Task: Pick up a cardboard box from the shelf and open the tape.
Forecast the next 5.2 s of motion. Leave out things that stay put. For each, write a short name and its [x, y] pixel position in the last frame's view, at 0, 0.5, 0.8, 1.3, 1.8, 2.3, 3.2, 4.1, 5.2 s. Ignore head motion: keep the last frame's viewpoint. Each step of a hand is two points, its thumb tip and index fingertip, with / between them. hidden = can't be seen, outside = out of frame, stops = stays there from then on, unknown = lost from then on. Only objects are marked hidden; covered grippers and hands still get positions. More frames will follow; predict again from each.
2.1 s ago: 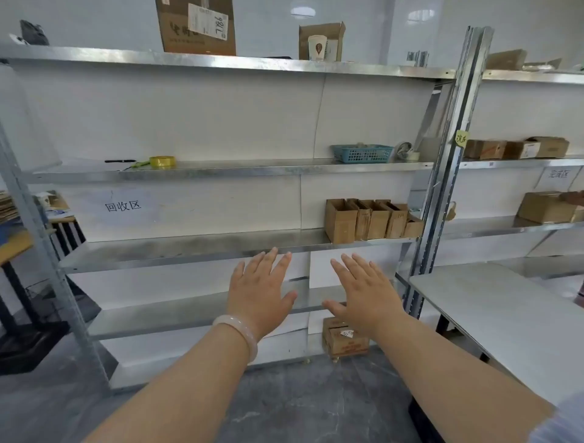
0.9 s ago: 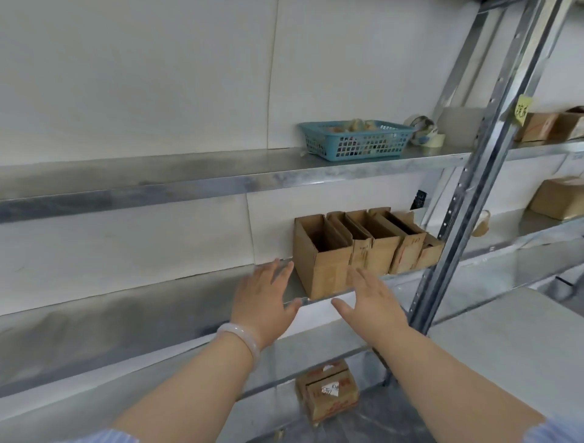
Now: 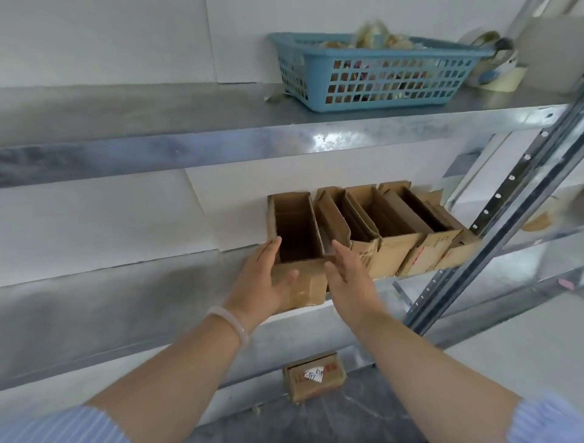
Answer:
small cardboard box with white shipping label: [297, 251] [263, 258] [251, 263] [253, 262] [252, 267] [247, 268] [200, 272] [197, 267] [222, 274]
open cardboard box with scribbled label: [348, 230] [348, 230] [348, 230] [323, 237] [328, 235] stops
left hand: [297, 270]/[280, 234] [253, 247]/[241, 229] [254, 255]/[228, 230] [264, 261]/[241, 225] [261, 268]/[237, 230] [244, 268]/[221, 225] [183, 263]/[109, 226] [152, 280]/[121, 247] [161, 292]/[158, 291]
right hand: [327, 261]/[332, 238] [282, 251]/[279, 241] [270, 265]/[269, 248] [288, 268]/[296, 241] [278, 256]/[274, 245] [273, 258]/[270, 260] [216, 259]/[210, 206] [173, 273]/[161, 241] [185, 276]/[181, 258]

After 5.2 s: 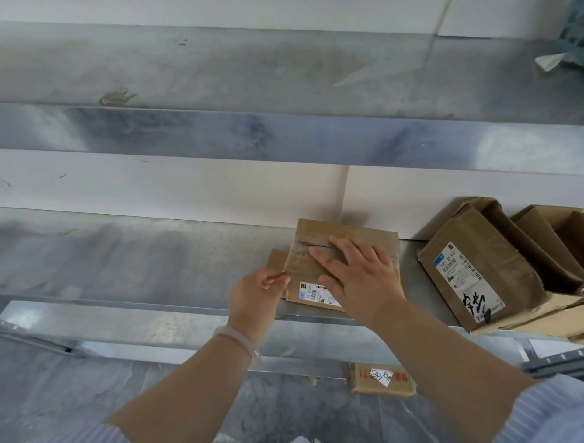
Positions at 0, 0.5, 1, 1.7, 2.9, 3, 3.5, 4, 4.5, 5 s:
left hand: [288, 276]/[288, 275] [286, 276]/[288, 279] [282, 275]/[282, 283] [286, 262]/[279, 258] [291, 255]/[297, 247] [299, 263]/[301, 244] [289, 252]/[289, 257] [278, 238]/[280, 228] [295, 227]/[299, 235] [295, 220]/[294, 227]
right hand: [322, 272]/[314, 245] [323, 271]/[309, 245] [322, 270]/[309, 243] [322, 269]/[311, 242] [321, 273]/[314, 240] [322, 276]/[313, 243] [331, 283]/[315, 252] [329, 271]/[314, 251] [326, 268]/[317, 259] [324, 266]/[315, 256]

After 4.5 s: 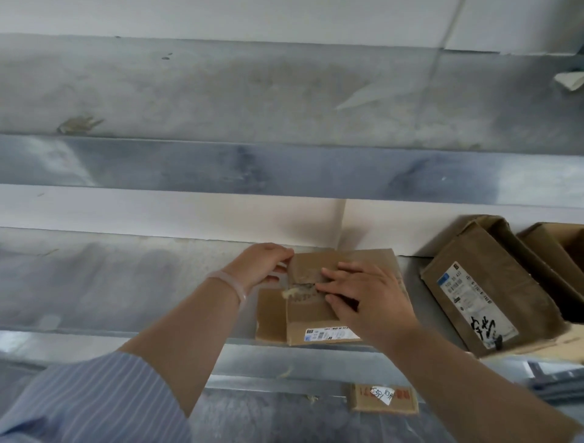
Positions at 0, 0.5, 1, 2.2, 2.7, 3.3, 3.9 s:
small cardboard box with white shipping label: [339, 297] [337, 296] [336, 293] [331, 294] [330, 295] [325, 294] [323, 294]
left hand: [293, 248]/[297, 257] [292, 241]/[292, 248] [281, 248]/[281, 248] [284, 272]/[280, 274] [279, 270]/[277, 272] [260, 276]/[265, 269] [272, 286]/[282, 286]
right hand: [327, 296]/[317, 284] [325, 292]/[315, 282] [321, 287]/[312, 276] [315, 284]/[307, 258] [301, 313]/[305, 257] [294, 313]/[302, 256] [293, 315]/[301, 258]

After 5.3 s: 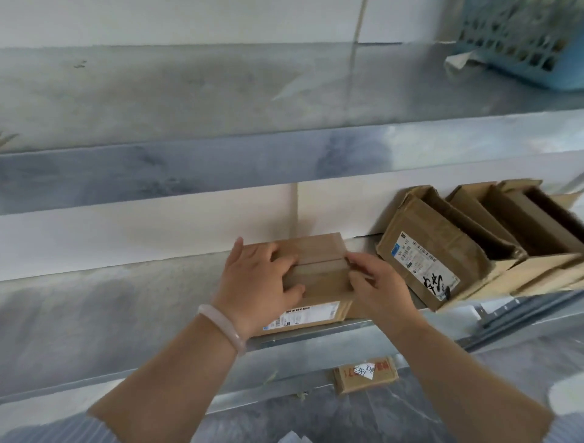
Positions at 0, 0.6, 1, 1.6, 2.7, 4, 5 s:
left hand: [306, 285]/[297, 252] [321, 282]/[320, 253] [319, 280]/[319, 252] [319, 279]/[319, 252] [319, 280]/[320, 251] [309, 288]/[316, 261] [303, 289]/[315, 263]
right hand: [350, 273]/[340, 254] [351, 299]/[352, 298] [348, 300]/[354, 300] [352, 297]/[352, 296] [373, 264]/[366, 269] [349, 248]/[339, 249] [340, 247]/[338, 255]

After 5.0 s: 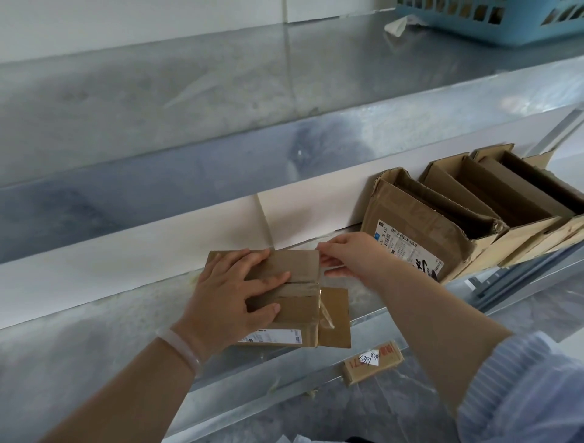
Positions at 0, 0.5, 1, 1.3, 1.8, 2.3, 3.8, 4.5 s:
small cardboard box with white shipping label: [269, 297] [268, 298] [267, 298] [267, 299] [268, 298] [268, 297] [288, 294] [289, 295]
left hand: [277, 303]/[289, 272] [275, 303]/[288, 274] [274, 305]/[287, 277] [275, 305]/[286, 277] [275, 302]/[285, 276] [279, 296]/[287, 271] [307, 287]/[303, 261] [305, 288]/[304, 264]
right hand: [316, 247]/[315, 256] [315, 249]/[320, 259] [319, 254]/[323, 256] [318, 252]/[316, 261] [307, 250]/[315, 253] [315, 248]/[322, 254] [342, 288]/[343, 283] [352, 233]/[351, 231]

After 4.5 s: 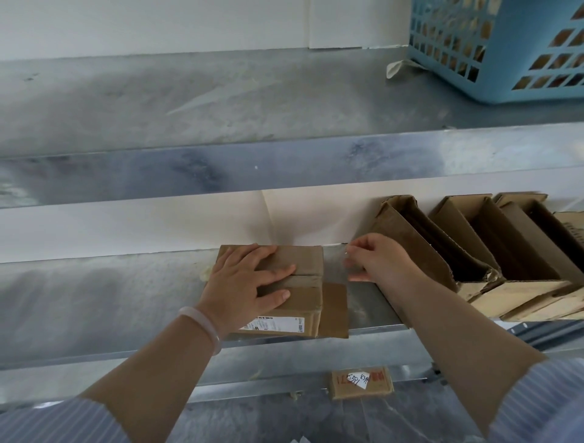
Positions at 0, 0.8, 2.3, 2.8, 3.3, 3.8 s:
left hand: [285, 287]/[292, 266] [286, 288]/[293, 266] [210, 269]/[210, 275] [185, 213]/[182, 216] [241, 266]/[245, 268] [208, 273]/[212, 253]
right hand: [345, 248]/[346, 247] [320, 259]/[318, 258] [244, 293]/[251, 257] [243, 292]/[252, 258] [244, 294]/[246, 253] [248, 290]/[242, 262]

